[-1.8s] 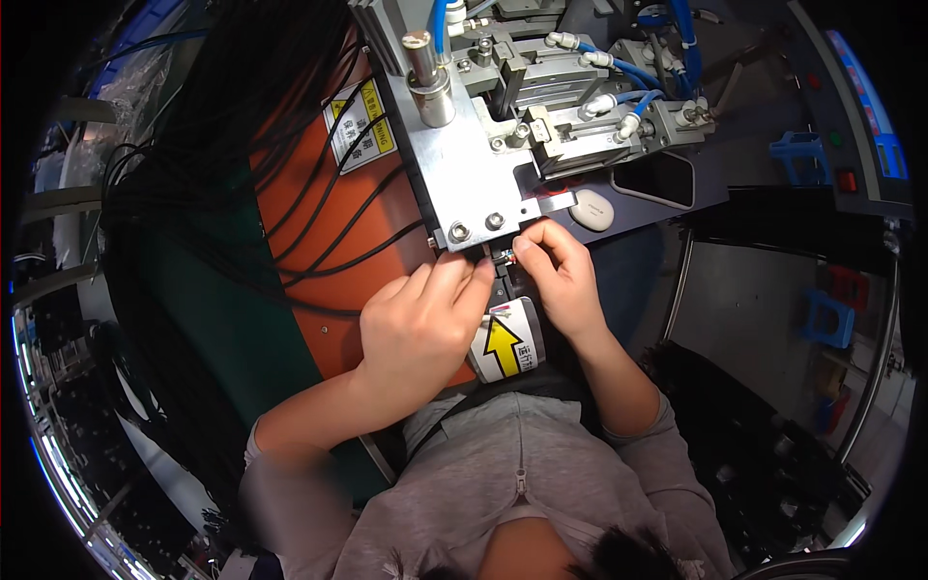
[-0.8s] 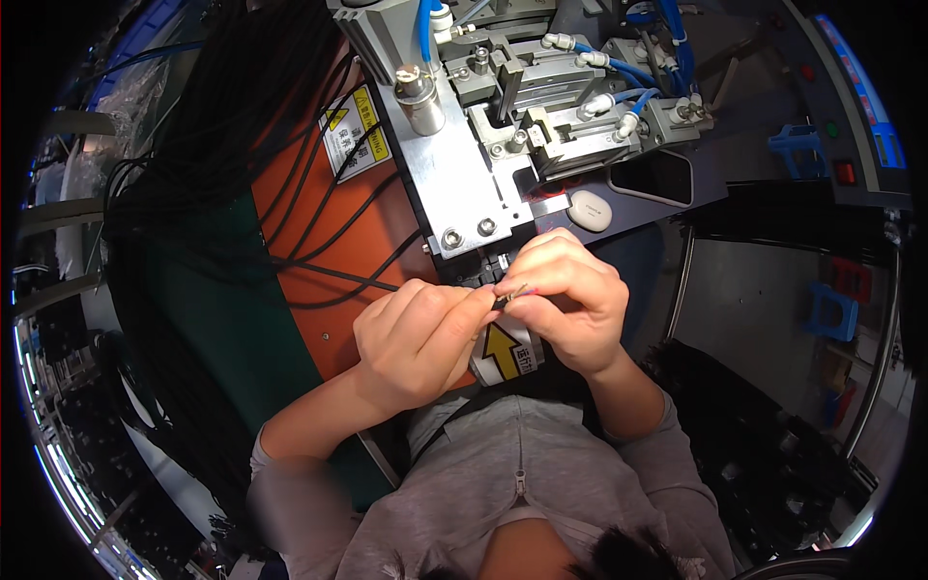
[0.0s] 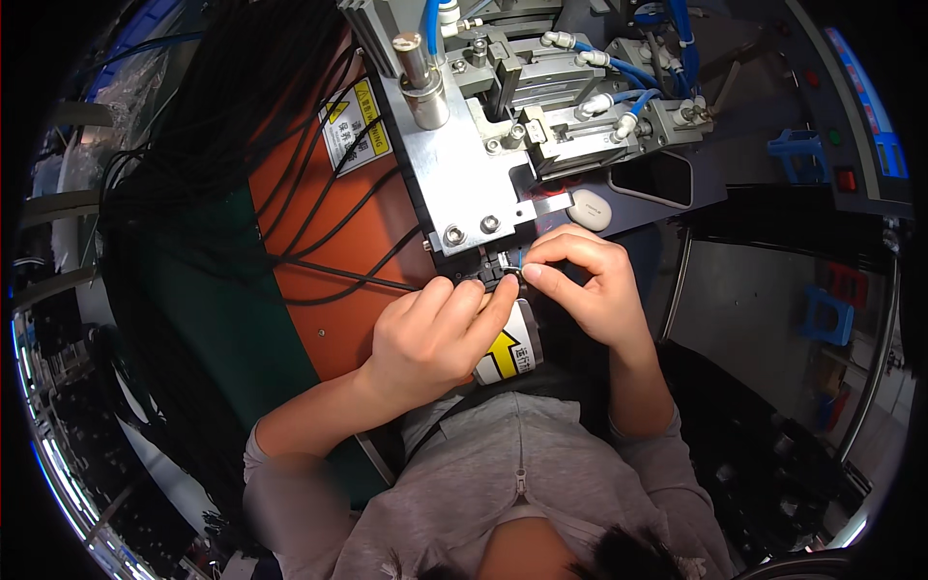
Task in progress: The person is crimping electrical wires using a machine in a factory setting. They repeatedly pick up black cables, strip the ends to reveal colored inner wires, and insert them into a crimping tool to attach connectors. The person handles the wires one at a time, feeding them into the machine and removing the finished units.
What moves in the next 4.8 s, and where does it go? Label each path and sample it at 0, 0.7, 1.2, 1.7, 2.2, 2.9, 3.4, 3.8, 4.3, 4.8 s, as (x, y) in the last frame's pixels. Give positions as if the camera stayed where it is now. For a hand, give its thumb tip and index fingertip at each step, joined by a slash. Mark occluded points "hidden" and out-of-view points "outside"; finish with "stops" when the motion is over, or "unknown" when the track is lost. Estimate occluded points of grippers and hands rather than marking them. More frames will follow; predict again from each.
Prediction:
black cable: (345, 274) (338, 282) (348, 272) (363, 264) (363, 264) (363, 264) (363, 264) (363, 264) hidden hidden
bundle of black cables with metal connectors: (232, 94) (232, 94) (232, 94) (239, 84) (266, 74) (263, 83) (233, 108) (247, 104) (161, 40) (208, 94)
left hand: (473, 305)/(507, 278) (473, 291)/(500, 262) (459, 300)/(468, 274) (319, 63)/(311, 75) (371, 0)/outside (191, 10)/outside (77, 180)/(151, 143) (91, 179)/(146, 163) unknown
right hand: (528, 272)/(535, 264) (518, 255)/(525, 256) (518, 242)/(522, 249) (470, 371)/(469, 372) (469, 349)/(475, 350) (485, 346)/(490, 347) (497, 346)/(501, 346) (491, 350)/(493, 351) (460, 350)/(463, 344) (829, 228)/(836, 241)

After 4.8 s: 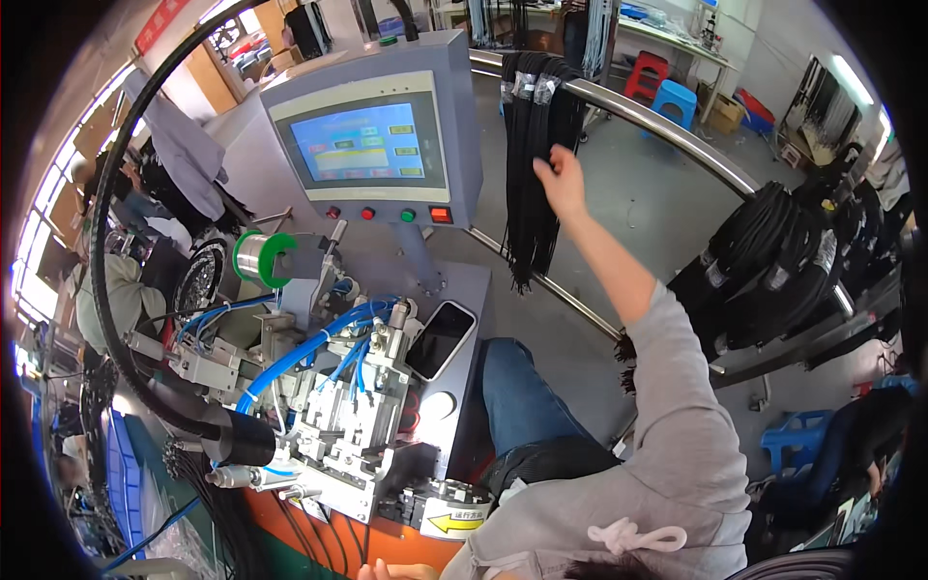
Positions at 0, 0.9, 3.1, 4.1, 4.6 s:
bundle of black cables with stripped colored ends: (548, 130) outside hidden hidden hidden
left hand: (359, 514)/(340, 505) (427, 548)/(405, 543) (833, 301)/(768, 105) unknown
right hand: (532, 163)/(550, 151) outside unknown

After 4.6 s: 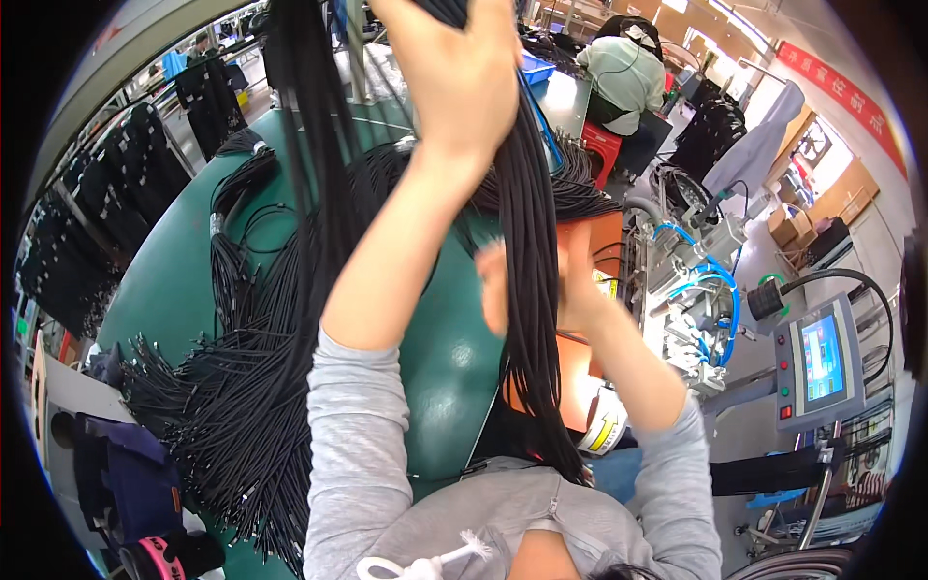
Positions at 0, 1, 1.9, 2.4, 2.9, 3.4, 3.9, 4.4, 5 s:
bundle of black cables with stripped colored ends: (515, 159) (484, 239) (462, 265) (499, 230) (543, 296) (561, 303) (590, 300) (579, 306) (571, 310)
black cable: hidden hidden hidden hidden hidden (572, 353) (584, 355) (594, 348) (585, 351)
left hand: outside (470, 275)/(495, 315) (467, 287)/(471, 292) (456, 274)/(470, 282) (577, 413)/(614, 396) (597, 396)/(619, 386) (611, 391)/(627, 377) (618, 396)/(625, 382) (610, 398)/(622, 386)
right hand: (584, 224)/(479, 266) (516, 348)/(497, 348) (476, 307)/(472, 307) (554, 322)/(533, 315) (642, 396)/(597, 405) (609, 413)/(618, 391) (617, 409)/(627, 405) (628, 395)/(645, 385) (630, 392)/(635, 392)

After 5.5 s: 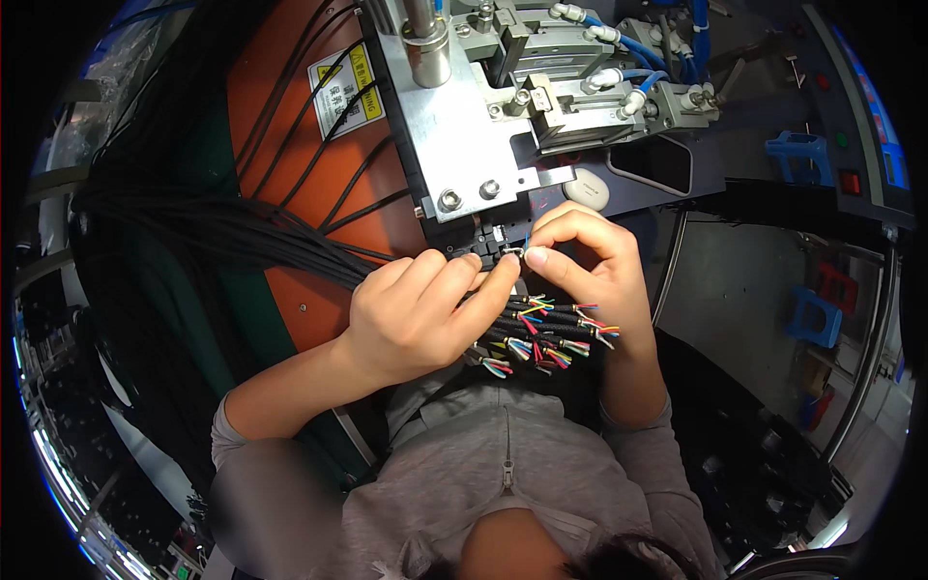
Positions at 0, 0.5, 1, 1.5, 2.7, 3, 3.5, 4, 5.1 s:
bundle of black cables with stripped colored ends: (276, 239) (270, 244) (268, 239) (270, 241) (257, 236) (260, 237) (272, 238) (267, 239) (266, 243)
black cable: (362, 252) (348, 270) (346, 255) (343, 251) (355, 231) stops
left hand: (472, 294)/(504, 255) (451, 273)/(495, 241) (464, 266)/(481, 242) (459, 269)/(479, 241) (474, 284)/(471, 248) (482, 276)/(467, 270) (472, 284)/(487, 260) (470, 278)/(502, 240) (461, 267)/(479, 236)
right hand: (527, 259)/(532, 250) (517, 236)/(524, 238) (510, 228)/(513, 236) (507, 226)/(510, 219) (487, 255)/(512, 231) (499, 254)/(506, 240) (524, 264)/(531, 263) (517, 227)/(521, 222) (505, 231)/(515, 222)

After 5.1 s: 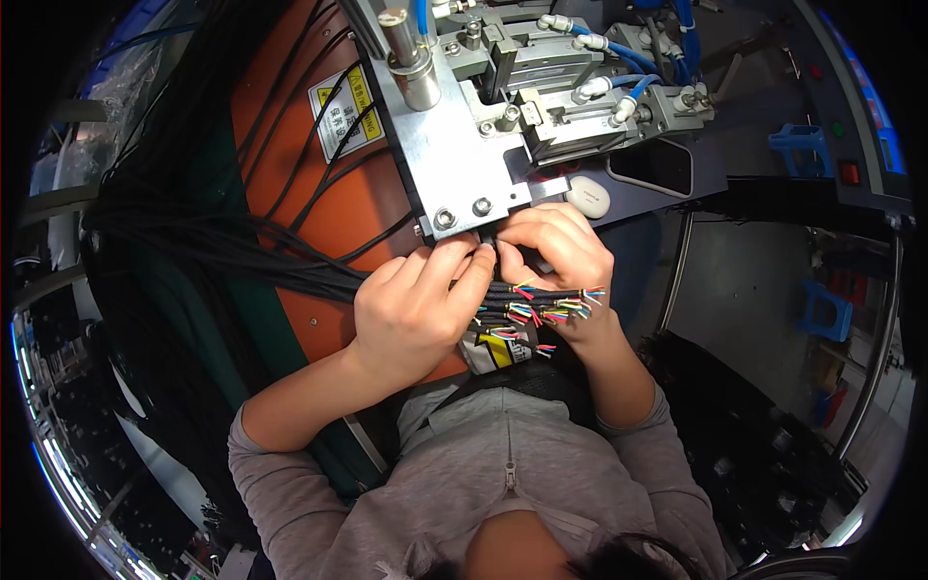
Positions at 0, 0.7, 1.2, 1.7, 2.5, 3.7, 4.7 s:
black cable: (351, 273) (363, 242) (363, 242) (363, 242) (363, 242) (363, 242) hidden
black cable: hidden (382, 254) (356, 268) (358, 271) (360, 281) (355, 270) hidden
left hand: (464, 279)/(480, 249) (477, 293)/(484, 263) (487, 311)/(482, 274) (478, 304)/(483, 278) (476, 299)/(500, 270) (466, 276)/(482, 249) (481, 294)/(478, 254)
right hand: (506, 243)/(515, 233) (514, 287)/(518, 259) (494, 297)/(514, 273) (506, 295)/(513, 277) (524, 272)/(530, 268) (506, 243)/(513, 233) (493, 278)/(523, 250)

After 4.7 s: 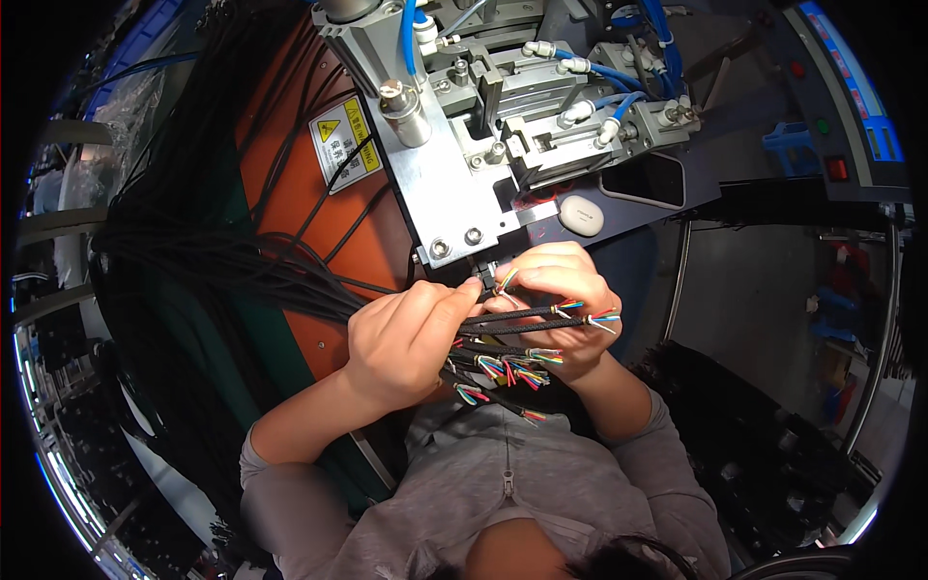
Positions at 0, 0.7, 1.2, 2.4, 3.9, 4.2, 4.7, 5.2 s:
black cable: (365, 286) (359, 299) (368, 296) (363, 307) hidden hidden hidden hidden
left hand: (477, 316)/(472, 279) (469, 314)/(468, 295) (475, 333)/(494, 294) (467, 309)/(484, 276) (476, 321)/(473, 288) (474, 315)/(466, 292) (475, 315)/(464, 295) (468, 320)/(478, 284)
right hand: (488, 300)/(514, 273) (492, 285)/(506, 271) (514, 284)/(514, 272) (504, 258)/(511, 268) (503, 309)/(517, 293) (499, 338)/(529, 291) (485, 296)/(490, 282) (505, 291)/(520, 280)

